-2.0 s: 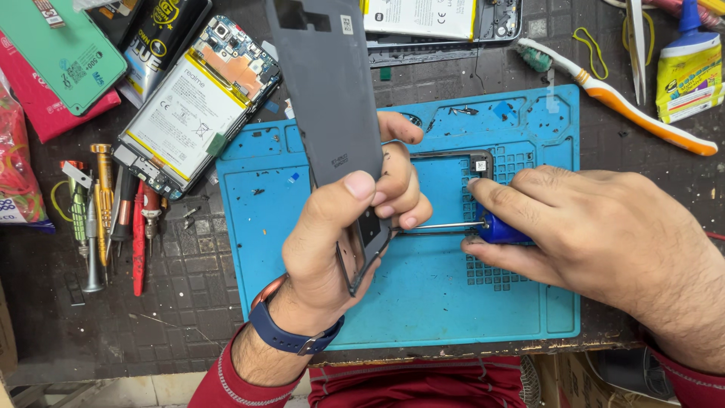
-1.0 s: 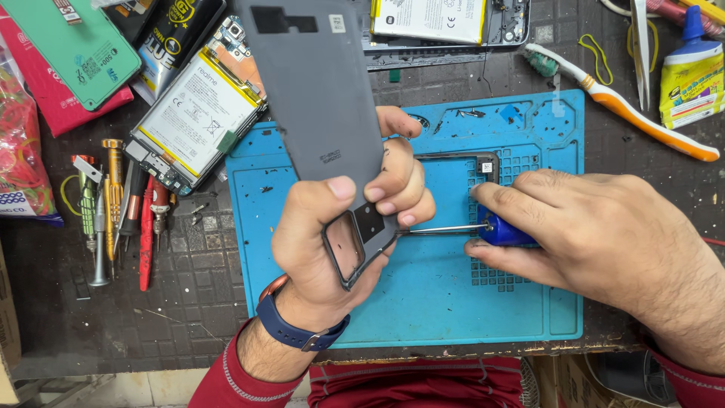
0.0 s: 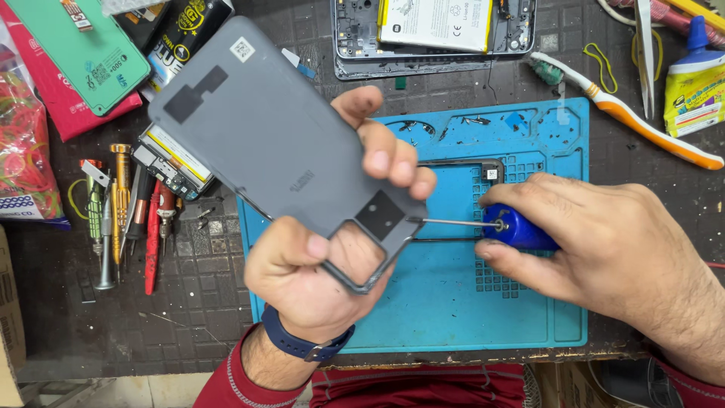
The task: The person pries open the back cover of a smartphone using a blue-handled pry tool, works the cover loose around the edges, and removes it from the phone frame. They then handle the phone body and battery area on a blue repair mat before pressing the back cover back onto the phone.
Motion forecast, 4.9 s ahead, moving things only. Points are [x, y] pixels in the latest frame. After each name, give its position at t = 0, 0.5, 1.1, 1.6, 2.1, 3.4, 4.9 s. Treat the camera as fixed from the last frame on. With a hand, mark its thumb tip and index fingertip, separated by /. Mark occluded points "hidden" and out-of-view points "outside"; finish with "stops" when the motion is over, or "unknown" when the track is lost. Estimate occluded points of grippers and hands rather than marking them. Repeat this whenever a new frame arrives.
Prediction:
gray phone back cover: [285, 155] [280, 178] [279, 190] [276, 200] [262, 226] [445, 315] [295, 328]
blue-handled rotary pry tool: [512, 228] [522, 220] [519, 223] [508, 243] [507, 253] [548, 215] [629, 204]
left hand: [321, 241]/[369, 119] [352, 255]/[348, 135] [381, 242]/[342, 155] [369, 246]/[332, 186] [380, 239]/[316, 194] [457, 234]/[472, 200] [234, 192]/[321, 264]
right hand: [487, 256]/[498, 204] [492, 247]/[506, 191] [490, 251]/[505, 202] [480, 270]/[488, 224] [480, 281]/[483, 239] [510, 232]/[535, 176] [561, 227]/[603, 181]

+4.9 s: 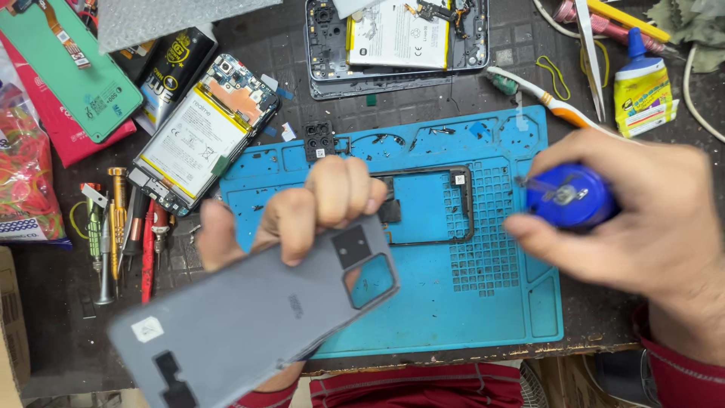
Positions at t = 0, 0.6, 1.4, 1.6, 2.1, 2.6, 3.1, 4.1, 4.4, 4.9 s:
gray phone back cover: [263, 317] [322, 318] [335, 191] [326, 176] [383, 169] [386, 174] [389, 176] [352, 171] [322, 169] [308, 183]
blue-handled rotary pry tool: [569, 197] [490, 260] [494, 230] [499, 243] [459, 222] [462, 220] [463, 219] [466, 233] [461, 266] [453, 282]
left hand: [205, 200]/[288, 261] [309, 183]/[356, 281] [234, 215]/[374, 126] [227, 190]/[375, 120] [307, 157]/[403, 111] [310, 154]/[420, 127] [310, 151]/[423, 122] [259, 150]/[381, 100] [221, 171]/[352, 121] [200, 198]/[349, 147]
right hand: [512, 222]/[547, 178] [441, 294]/[463, 261] [446, 256]/[460, 221] [489, 272]/[498, 215] [455, 241]/[456, 190] [468, 244]/[459, 194] [470, 242]/[463, 194] [470, 258]/[458, 202] [457, 294]/[446, 234] [452, 316]/[429, 256]

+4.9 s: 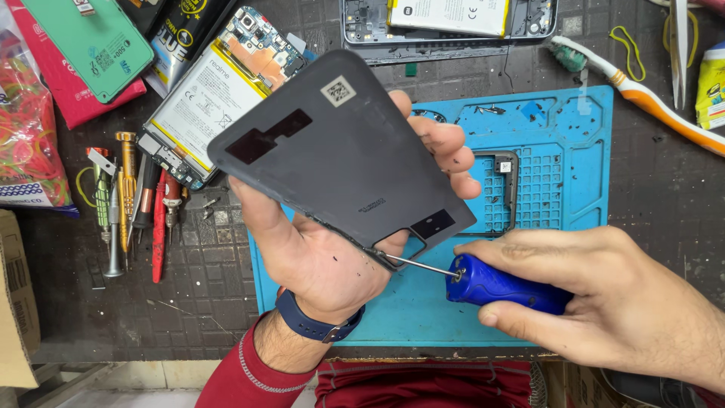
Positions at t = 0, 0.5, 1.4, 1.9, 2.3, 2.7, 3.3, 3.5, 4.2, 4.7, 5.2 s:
gray phone back cover: [346, 168] [331, 168] [309, 166] [296, 163] [284, 155] [278, 154] [267, 157] [272, 155] [272, 152] [320, 166] [343, 166]
blue-handled rotary pry tool: [494, 286] [489, 290] [489, 290] [489, 292] [492, 289] [488, 292] [489, 289] [486, 289] [496, 283] [475, 285] [491, 283]
left hand: [222, 180]/[393, 127] [208, 189]/[370, 131] [183, 184]/[339, 120] [164, 192]/[303, 111] [159, 198]/[278, 101] [161, 210]/[262, 103] [148, 212]/[254, 112] [153, 202]/[259, 109] [143, 199]/[297, 102] [181, 179]/[367, 133] [211, 168]/[403, 135]
right hand: [491, 323]/[466, 254] [484, 324]/[458, 266] [485, 327]/[458, 268] [487, 327]/[462, 270] [490, 323]/[463, 265] [484, 327]/[456, 268] [484, 323]/[457, 264] [480, 321]/[455, 267] [493, 318]/[464, 260] [472, 316]/[442, 256] [489, 319]/[458, 262]

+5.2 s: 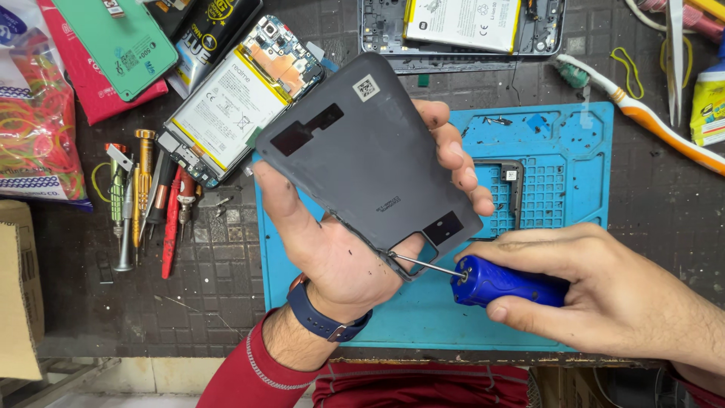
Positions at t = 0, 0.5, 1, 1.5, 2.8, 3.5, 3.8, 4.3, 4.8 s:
gray phone back cover: [368, 168] [362, 167] [362, 167] [374, 168] [458, 314] [409, 241] [422, 247] stops
blue-handled rotary pry tool: [498, 284] [495, 285] [491, 282] [496, 281] [642, 221] [576, 203] [550, 207] [543, 207] [547, 214]
left hand: [245, 165]/[424, 141] [239, 172]/[412, 139] [241, 182]/[406, 137] [254, 171]/[424, 136] [469, 334]/[486, 160] [416, 168]/[459, 159] [443, 173]/[499, 150] [430, 150]/[454, 198] [416, 142]/[430, 192]
right hand: [496, 319]/[466, 264] [491, 317]/[461, 267] [485, 314]/[458, 260] [489, 313]/[462, 262] [550, 256]/[586, 206] [540, 231]/[561, 181] [528, 235]/[547, 177] [522, 235]/[543, 181] [519, 241]/[546, 189]

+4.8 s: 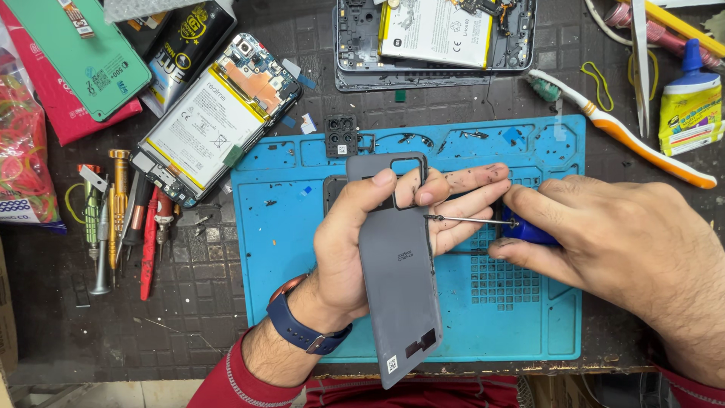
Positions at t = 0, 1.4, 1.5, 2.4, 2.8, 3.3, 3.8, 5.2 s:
gray phone back cover: [398, 269] [377, 253] [375, 252] [377, 253] [370, 247] [393, 267] [399, 286] [394, 286]
blue-handled rotary pry tool: [523, 227] [520, 249] [520, 249] [520, 251] [520, 257] [560, 218] [549, 206] [554, 215]
left hand: [387, 164]/[402, 213] [340, 155]/[390, 195] [337, 153]/[387, 196] [345, 162]/[391, 204] [330, 159]/[393, 190] [398, 212]/[475, 162] [410, 212]/[461, 180] [400, 222]/[469, 179]
right hand: [497, 254]/[522, 202] [496, 280]/[507, 219] [496, 281]/[507, 220] [494, 281]/[508, 223] [498, 290]/[508, 232] [521, 238]/[544, 179] [513, 223]/[545, 182] [516, 232]/[543, 192]

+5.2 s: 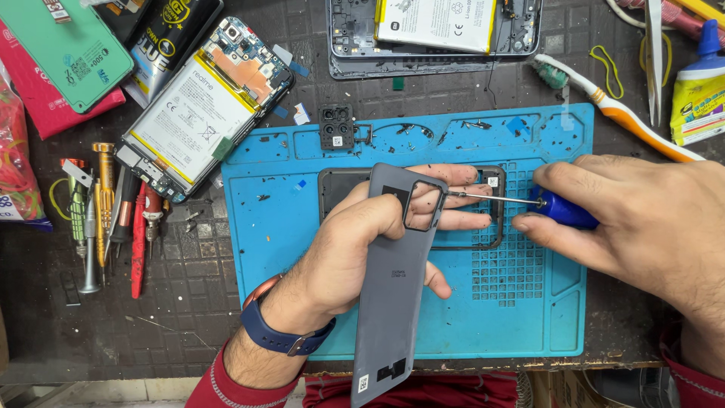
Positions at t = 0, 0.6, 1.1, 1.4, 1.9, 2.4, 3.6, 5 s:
gray phone back cover: [393, 283] [393, 283] [395, 282] [396, 281] [397, 281] [397, 281] [400, 279] [332, 216]
blue-handled rotary pry tool: [558, 207] [557, 208] [557, 211] [557, 209] [557, 208] [558, 210] [549, 224] outside
left hand: [399, 217]/[471, 171] [399, 217]/[467, 171] [402, 214]/[470, 168] [402, 212]/[469, 170] [401, 215]/[469, 167] [397, 217]/[469, 166] [397, 213]/[470, 158] [230, 146]/[254, 110]
right hand: [519, 225]/[547, 183] [520, 225]/[547, 184] [518, 230]/[546, 187] [519, 226]/[548, 185] [520, 224]/[547, 183] [521, 228]/[549, 184] [511, 243]/[530, 194] [703, 91]/[716, 82]

